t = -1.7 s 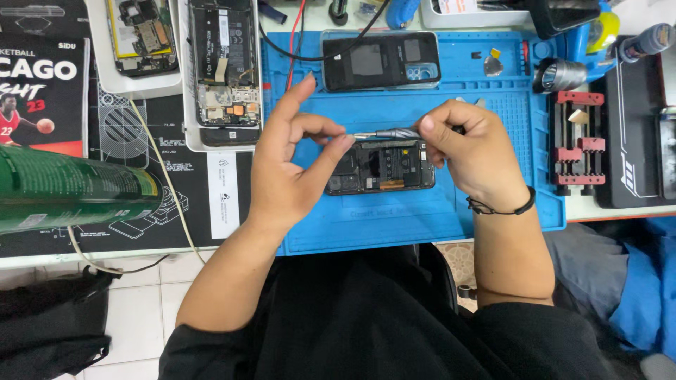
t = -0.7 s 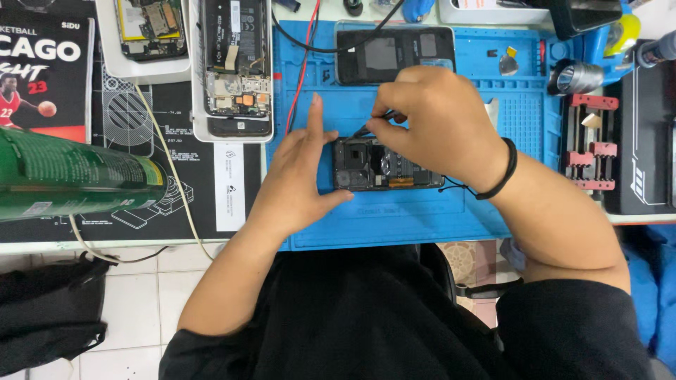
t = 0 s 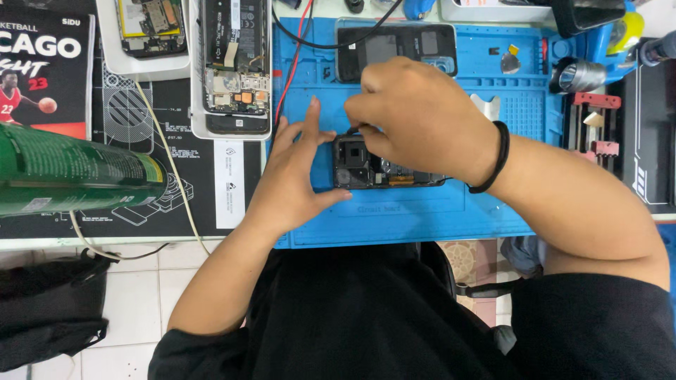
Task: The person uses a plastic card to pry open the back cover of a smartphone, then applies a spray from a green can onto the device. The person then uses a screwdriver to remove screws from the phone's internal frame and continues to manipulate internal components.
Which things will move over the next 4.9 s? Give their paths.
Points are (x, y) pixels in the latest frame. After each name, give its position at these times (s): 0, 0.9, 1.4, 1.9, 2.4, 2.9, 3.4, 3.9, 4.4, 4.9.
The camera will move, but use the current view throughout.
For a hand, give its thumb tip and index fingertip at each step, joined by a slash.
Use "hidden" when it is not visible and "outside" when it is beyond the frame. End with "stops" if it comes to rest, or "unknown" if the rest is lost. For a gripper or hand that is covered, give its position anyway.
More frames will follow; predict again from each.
left hand: (349, 200)/(313, 98) (350, 194)/(309, 101) (350, 195)/(311, 103) (349, 195)/(311, 102) (349, 194)/(314, 101) (350, 194)/(315, 102) (350, 195)/(315, 103) (352, 193)/(317, 104) (357, 192)/(337, 111) (363, 192)/(344, 116)
right hand: (367, 130)/(370, 124) (350, 130)/(353, 113) (354, 119)/(342, 101) (355, 135)/(344, 115) (368, 119)/(368, 105) (372, 116)/(375, 106) (360, 130)/(372, 119) (352, 130)/(338, 110) (351, 124)/(354, 104) (371, 123)/(350, 110)

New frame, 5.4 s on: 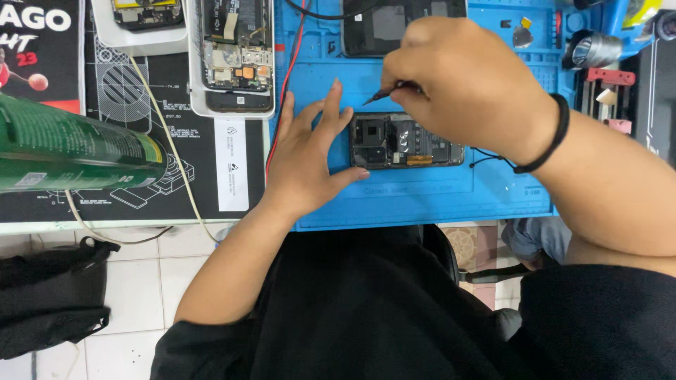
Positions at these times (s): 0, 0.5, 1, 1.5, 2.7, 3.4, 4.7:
slim metal precision screwdriver: (395, 88) (400, 103) hidden hidden (410, 123) hidden (400, 128)
left hand: (367, 176)/(337, 82) (368, 176)/(335, 81) (367, 175)/(334, 81) (367, 174)/(335, 81) (362, 174)/(348, 96) (363, 172)/(350, 112) (365, 176)/(352, 110)
right hand: (391, 99)/(388, 89) (390, 113)/(396, 100) (370, 119)/(372, 99) (377, 118)/(361, 86) (406, 130)/(414, 114) (361, 142)/(347, 121) (411, 116)/(415, 130)

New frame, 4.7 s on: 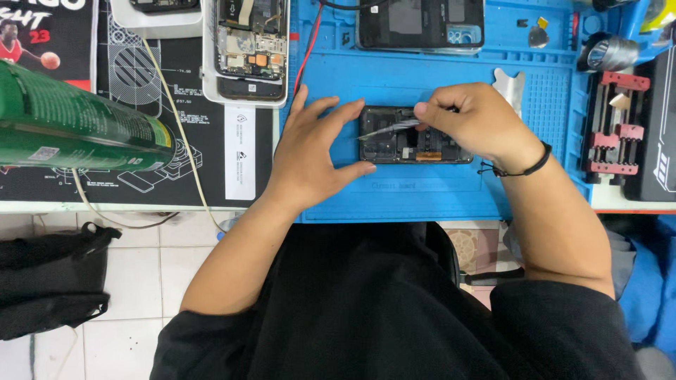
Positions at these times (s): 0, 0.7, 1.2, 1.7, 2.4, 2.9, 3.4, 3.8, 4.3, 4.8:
slim metal precision screwdriver: (408, 122) (440, 118) hidden hidden (438, 111) (436, 115) hidden hidden hidden hidden
right hand: (419, 111)/(422, 126) (445, 112)/(467, 111) (424, 124)/(431, 110) (415, 129)/(410, 98) (440, 123)/(445, 105) (432, 128)/(442, 110) (415, 129)/(443, 124) (413, 138)/(438, 123) (416, 136)/(432, 117) (419, 120)/(405, 88)

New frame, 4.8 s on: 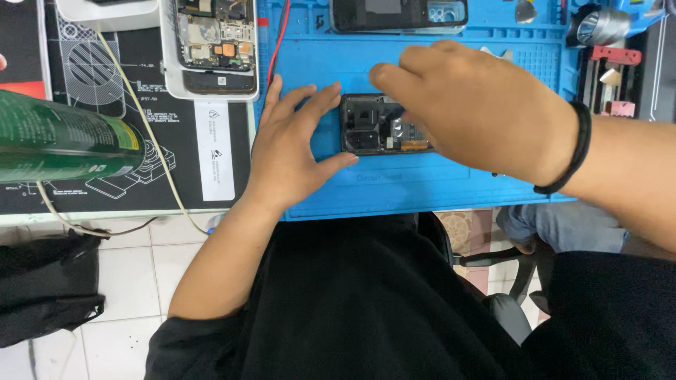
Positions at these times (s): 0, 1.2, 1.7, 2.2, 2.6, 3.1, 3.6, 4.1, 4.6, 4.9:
slim metal precision screwdriver: hidden hidden (428, 99) (412, 114) (399, 107) (385, 84) hidden hidden hidden hidden
left hand: (353, 160)/(337, 85) (354, 158)/(339, 86) (358, 160)/(346, 101) (347, 136)/(345, 121) (354, 146)/(341, 102) (352, 165)/(317, 66) (353, 161)/(317, 63) (352, 164)/(316, 65) stops
right hand: (404, 108)/(386, 73) (409, 122)/(411, 97) (426, 106)/(428, 91) (419, 111)/(426, 107) (401, 115)/(412, 102) (377, 85)/(391, 75) (364, 87)/(375, 72) (354, 96)/(373, 73) (354, 88)/(347, 53) (360, 82)/(339, 47)

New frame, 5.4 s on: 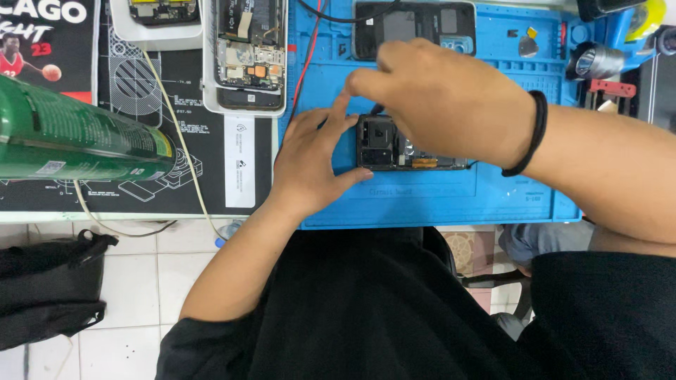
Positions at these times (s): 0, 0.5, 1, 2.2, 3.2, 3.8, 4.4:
slim metal precision screwdriver: (380, 107) (381, 109) (420, 99) (418, 113) hidden (407, 123) (426, 135)
right hand: (390, 106)/(370, 80) (387, 105)/(373, 85) (417, 102)/(424, 87) (409, 117)/(421, 107) (393, 123)/(380, 110) (414, 109)/(420, 120) (428, 133)/(434, 128)

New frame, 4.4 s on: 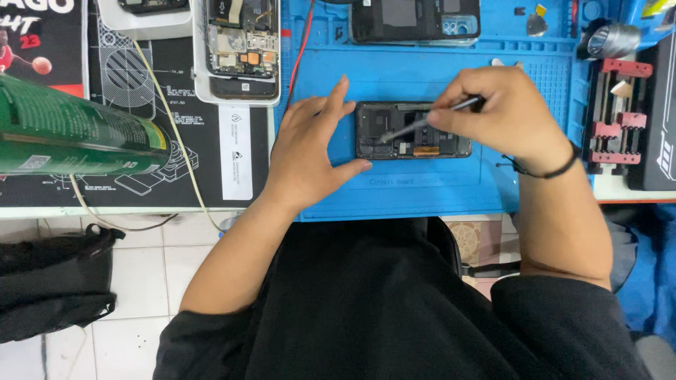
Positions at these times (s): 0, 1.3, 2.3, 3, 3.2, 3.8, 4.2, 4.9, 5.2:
slim metal precision screwdriver: (429, 119) hidden hidden (417, 127) (419, 127) hidden hidden hidden hidden
left hand: (366, 167)/(343, 76) (366, 164)/(343, 75) (364, 168)/(352, 95) (363, 143)/(361, 126) (368, 163)/(359, 100) (358, 162)/(351, 81) stops
right hand: (431, 118)/(438, 112) (428, 138)/(401, 115) (442, 151)/(435, 137) (419, 140)/(424, 123) (419, 139)/(425, 122) (401, 163)/(413, 162) (399, 172)/(402, 169) (392, 174)/(402, 160) (396, 166)/(396, 160)

